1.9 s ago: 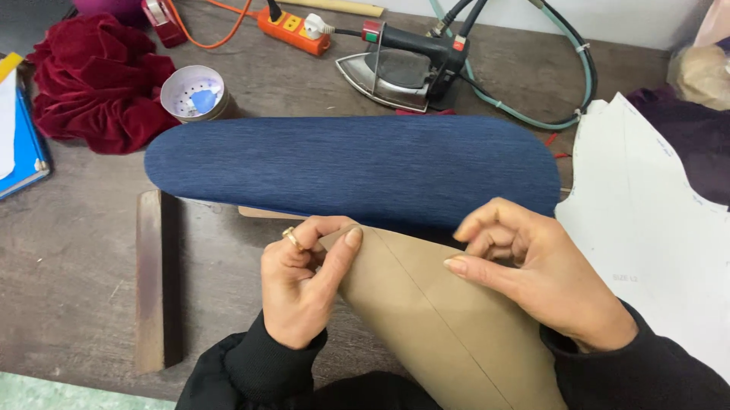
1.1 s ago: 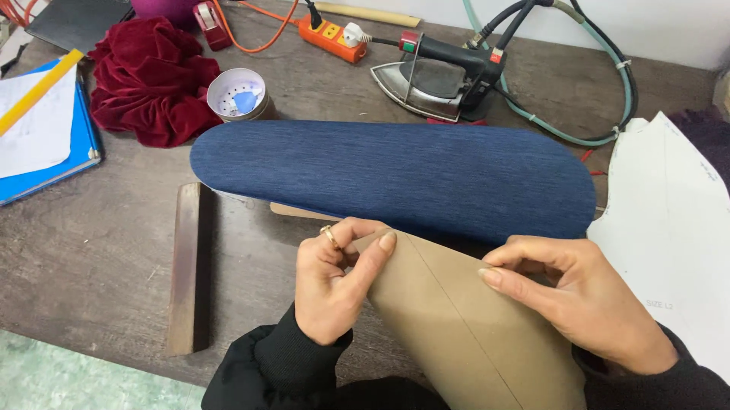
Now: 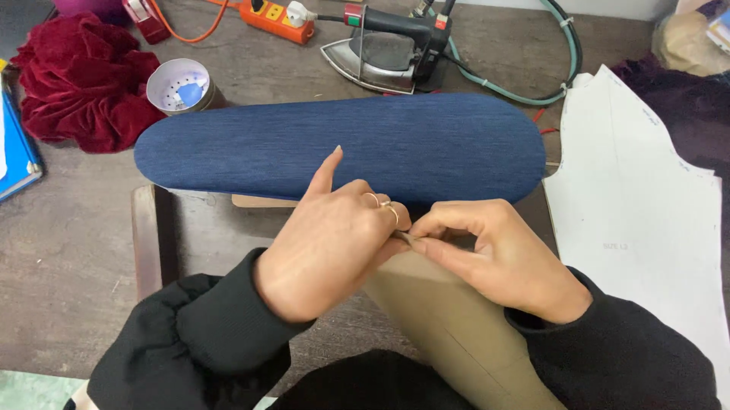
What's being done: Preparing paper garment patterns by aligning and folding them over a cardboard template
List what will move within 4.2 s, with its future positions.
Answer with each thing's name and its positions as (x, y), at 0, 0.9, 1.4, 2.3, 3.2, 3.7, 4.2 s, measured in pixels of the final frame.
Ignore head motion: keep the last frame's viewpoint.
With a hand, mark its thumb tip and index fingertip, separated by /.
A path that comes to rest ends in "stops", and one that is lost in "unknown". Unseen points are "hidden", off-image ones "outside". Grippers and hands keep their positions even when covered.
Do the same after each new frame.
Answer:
brown cardboard garment template: (462, 325) (477, 338) (467, 341) (470, 335) (468, 334) (473, 338) (472, 345)
left hand: (399, 235)/(396, 232) (388, 250)/(382, 251) (393, 254)/(384, 253) (381, 233)/(379, 240) (378, 239)/(377, 244) (372, 238)/(376, 243) (385, 244)/(393, 252)
right hand: (414, 243)/(413, 254) (455, 276)/(445, 245) (428, 270)/(441, 277) (479, 285)/(468, 262) (492, 295)/(492, 277) (490, 299)/(498, 247) (465, 293)/(467, 295)

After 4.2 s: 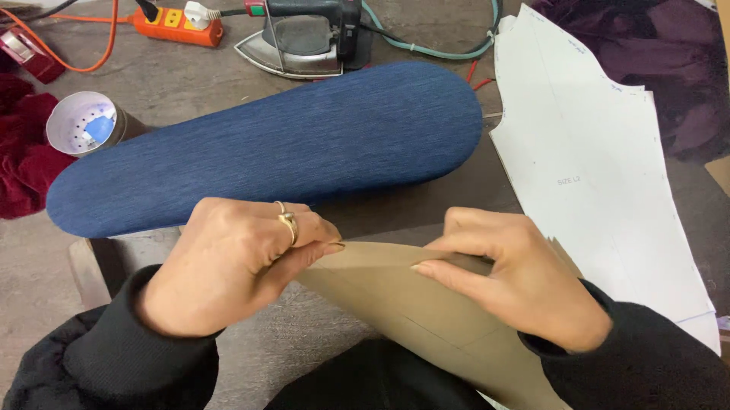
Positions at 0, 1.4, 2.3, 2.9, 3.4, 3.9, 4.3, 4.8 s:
brown cardboard garment template: (433, 319) (414, 328) (437, 324) (441, 325) (429, 322) (424, 323) (443, 307) (462, 278)
left hand: (324, 242)/(337, 247) (300, 247)/(308, 247) (350, 245)/(347, 252) (345, 247)/(342, 252) (354, 252)/(344, 257) (368, 248)/(366, 248) (351, 233)/(350, 239) (314, 220)/(313, 228)
right hand: (419, 268)/(424, 269) (399, 263)/(407, 278) (412, 268)/(407, 244) (429, 269)/(428, 252) (389, 256)/(394, 267) (388, 258)/(391, 266) (482, 284)/(460, 204) (563, 261)/(556, 259)

